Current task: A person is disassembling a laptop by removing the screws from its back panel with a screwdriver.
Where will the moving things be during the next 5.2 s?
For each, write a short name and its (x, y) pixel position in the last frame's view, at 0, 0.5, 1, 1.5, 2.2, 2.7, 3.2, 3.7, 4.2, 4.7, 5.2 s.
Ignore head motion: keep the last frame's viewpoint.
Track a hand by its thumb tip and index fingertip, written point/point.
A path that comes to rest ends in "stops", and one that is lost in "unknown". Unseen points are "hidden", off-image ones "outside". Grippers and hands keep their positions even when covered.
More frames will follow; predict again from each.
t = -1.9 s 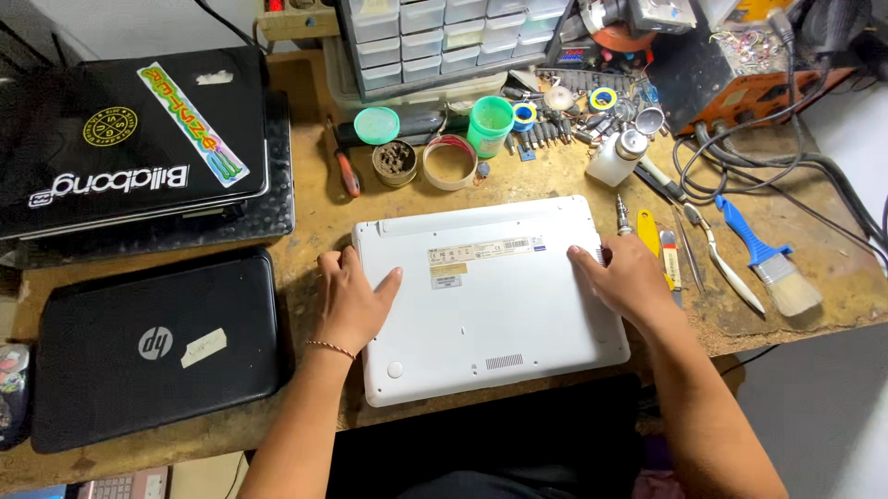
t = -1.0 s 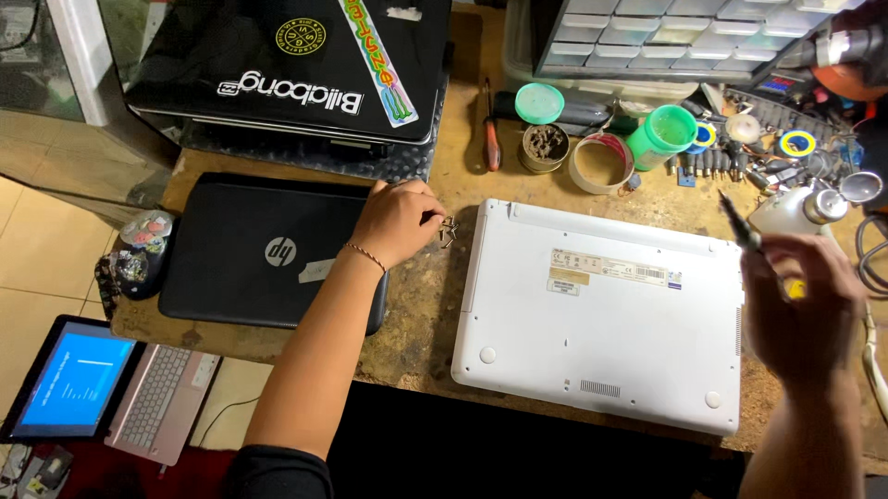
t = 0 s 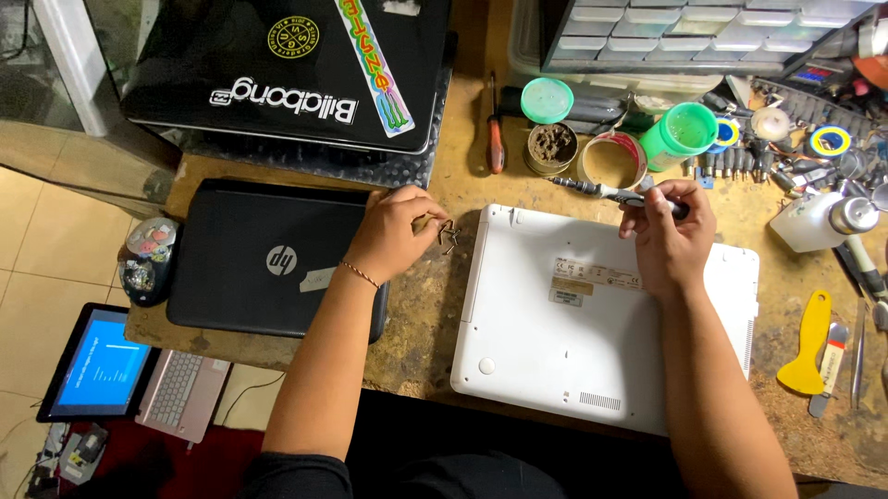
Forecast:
black and silver precision screwdriver: (622, 195) (627, 198) (626, 196) (627, 193) (620, 202) (601, 223) (594, 228) (598, 223) (536, 190) stops
tiny dark screw: hidden hidden hidden hidden hidden hidden (519, 219) (512, 219) (482, 201) stops
left hand: (435, 224)/(442, 221) (429, 226)/(437, 223) (432, 253)/(433, 250) (447, 234)/(447, 230) (475, 227)/(472, 222) (509, 222)/(513, 215) (512, 222)/(517, 216) (502, 216)/(505, 197) (481, 226)/(481, 208) (480, 228)/(488, 212) (484, 222)/(486, 208)
right hand: (655, 191)/(655, 193) (662, 193)/(663, 191) (656, 197)/(663, 191) (656, 198)/(664, 189) (634, 205)/(655, 195) (621, 221)/(644, 220) (612, 225)/(635, 225) (613, 222)/(638, 219) (539, 198)/(547, 183) (532, 198)/(540, 181) (530, 201)/(536, 181)

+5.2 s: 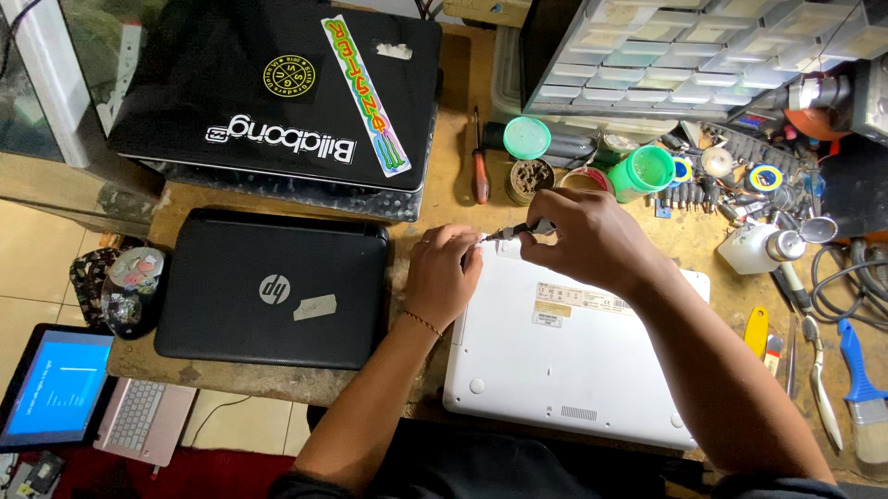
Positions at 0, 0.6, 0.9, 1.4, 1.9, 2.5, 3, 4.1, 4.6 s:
black and silver precision screwdriver: (527, 229) (521, 227) (512, 226) (491, 231) hidden hidden hidden hidden hidden
left hand: (477, 251)/(478, 238) (477, 245)/(476, 240) (479, 252)/(476, 236) (504, 238)/(490, 168) (499, 231)/(489, 149) (489, 231)/(482, 156) (510, 253)/(504, 152) (506, 239)/(490, 151) (459, 235)/(479, 194)
right hand: (526, 240)/(532, 223) (519, 238)/(524, 225) (509, 234)/(517, 221) (499, 232)/(494, 187) (483, 227)/(497, 199) (489, 222)/(495, 170) (501, 221)/(514, 204) (490, 234)/(498, 193) (494, 219)/(523, 207)

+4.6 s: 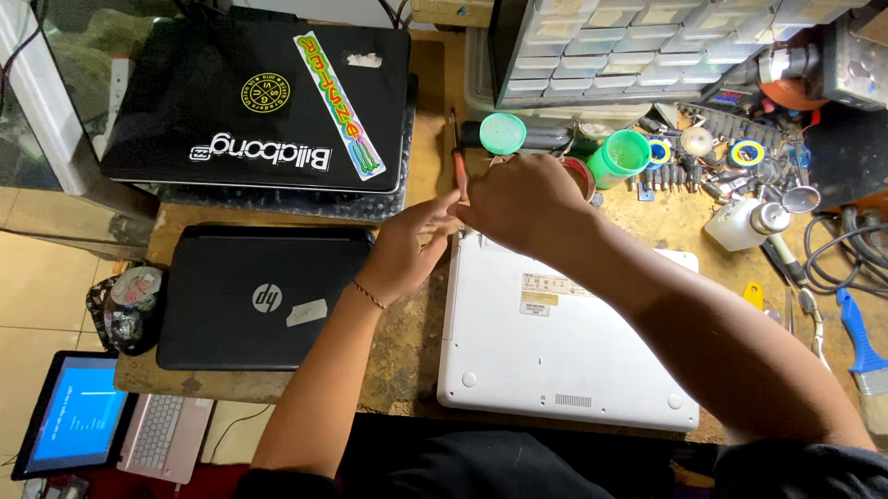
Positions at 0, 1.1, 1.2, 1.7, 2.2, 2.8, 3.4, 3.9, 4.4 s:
black and silver precision screwdriver: hidden hidden hidden hidden hidden hidden (579, 252) (602, 271) (612, 275)
left hand: (440, 231)/(455, 190) (421, 258)/(424, 258) (422, 257)/(428, 259) (409, 264)/(417, 267) (408, 270)/(405, 275) (420, 285)/(412, 287) (491, 260)/(484, 250) (515, 274)/(502, 263) (523, 276)/(512, 266)
right hand: (467, 211)/(497, 199) (466, 224)/(469, 176) (459, 209)/(479, 191) (471, 211)/(478, 192) (467, 210)/(478, 185) (464, 216)/(483, 196) (585, 257)/(604, 245) (605, 277)/(625, 269) (618, 277)/(639, 270)

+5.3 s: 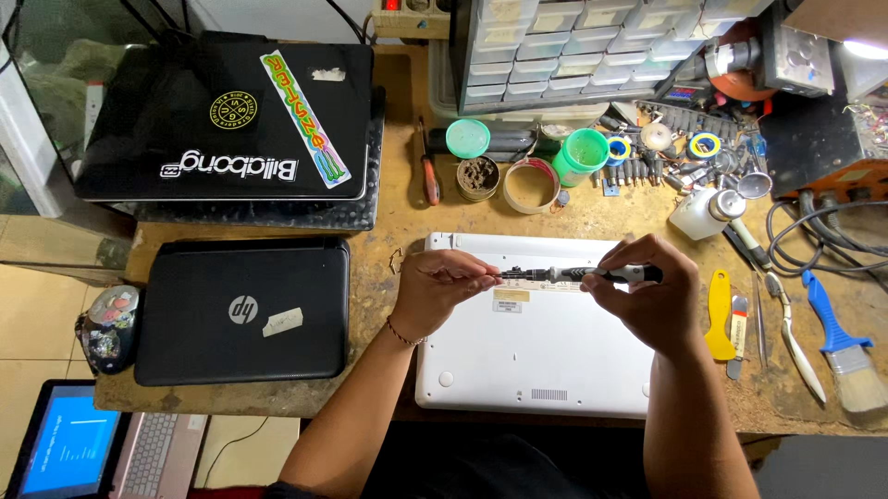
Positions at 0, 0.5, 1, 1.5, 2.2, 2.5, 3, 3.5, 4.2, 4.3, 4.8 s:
black and silver precision screwdriver: (580, 274) (576, 249) (549, 242) (549, 239) (518, 245) (514, 247) hidden hidden (518, 240) (514, 243) (532, 240)
tiny dark screw: (498, 274) (505, 255) (500, 257) (501, 257) hidden hidden hidden hidden hidden hidden hidden
left hand: (494, 286)/(489, 274) (480, 266)/(485, 236) (488, 284)/(497, 262) (488, 284)/(500, 262) (542, 255)/(513, 181) (537, 262)/(520, 152) (530, 252)/(513, 167) (533, 247)/(529, 187) (518, 248)/(525, 228) (509, 250)/(516, 223) (394, 255)/(398, 251)
right hand: (588, 272)/(600, 264) (587, 256)/(596, 247) (550, 252)/(560, 237) (550, 251)/(559, 234) (520, 228)/(549, 232) (517, 232)/(535, 210) (504, 229)/(522, 195) (524, 223)/(544, 206) (521, 241)/(520, 203) (523, 236)/(530, 211) (532, 242)/(546, 228)

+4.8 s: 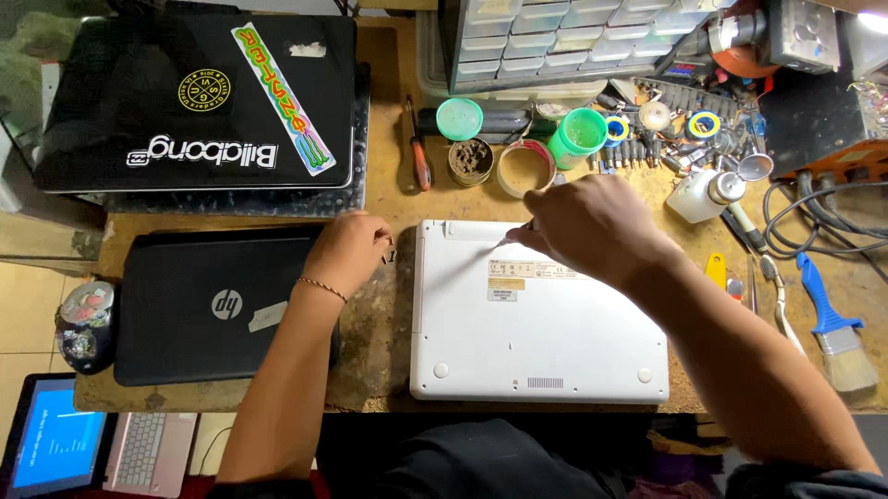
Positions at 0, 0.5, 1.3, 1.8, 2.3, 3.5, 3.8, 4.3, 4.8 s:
black and silver precision screwdriver: (527, 229) (577, 223) (572, 235) (573, 236) (571, 235) (572, 236) (571, 239) (567, 248) (567, 249)
left hand: (383, 243)/(387, 239) (369, 243)/(375, 244) (375, 246)/(384, 241) (366, 249)/(384, 243) (367, 255)/(374, 253) (379, 247)/(379, 254) (461, 232)/(466, 223) (492, 232)/(489, 224) (494, 234)/(489, 226)
right hand: (528, 231)/(542, 216) (592, 225)/(602, 223) (591, 237)/(598, 235) (592, 239)/(598, 235) (592, 237)/(599, 235) (589, 239)/(598, 237) (586, 245)/(590, 241) (579, 250)/(589, 247) (577, 251)/(590, 248)

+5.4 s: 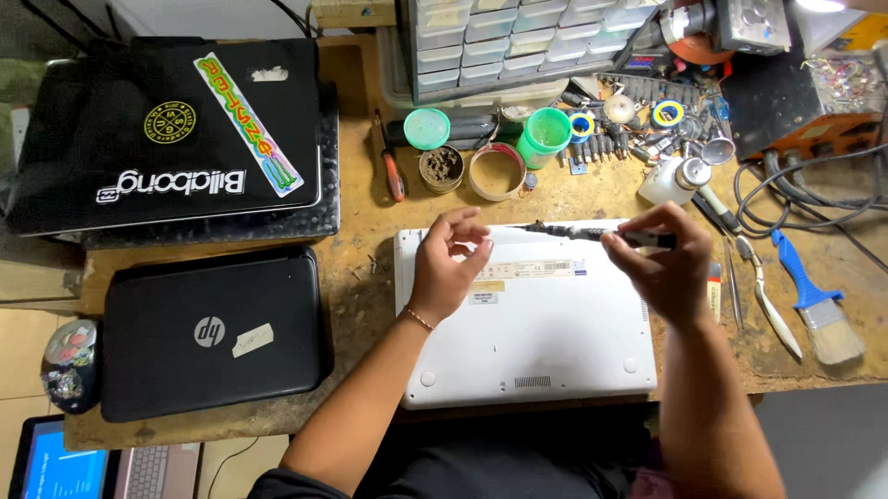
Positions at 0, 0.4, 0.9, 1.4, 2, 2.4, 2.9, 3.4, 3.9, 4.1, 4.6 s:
black and silver precision screwdriver: (605, 236) (622, 227) (616, 229) (601, 228) hidden hidden hidden (588, 237) (581, 233) stops
tiny dark screw: (511, 226) (568, 240) (564, 244) (564, 245) hidden hidden hidden hidden hidden hidden hidden
left hand: (491, 244)/(476, 212) (544, 276)/(555, 248) (545, 277)/(553, 250) (544, 277)/(552, 251) (614, 236)/(599, 158) (594, 230)/(598, 147) (607, 229)/(583, 168) (610, 249)/(595, 176) (565, 253)/(570, 213) (554, 255)/(555, 218) (549, 278)/(555, 248)
right hand: (605, 238)/(625, 234) (632, 233)/(643, 221) (627, 237)/(634, 219) (603, 236)/(610, 216) (580, 219)/(603, 201) (575, 220)/(601, 187) (593, 214)/(626, 225) (594, 213)/(624, 220) (577, 217)/(629, 220) (594, 223)/(625, 212) (578, 221)/(634, 233)

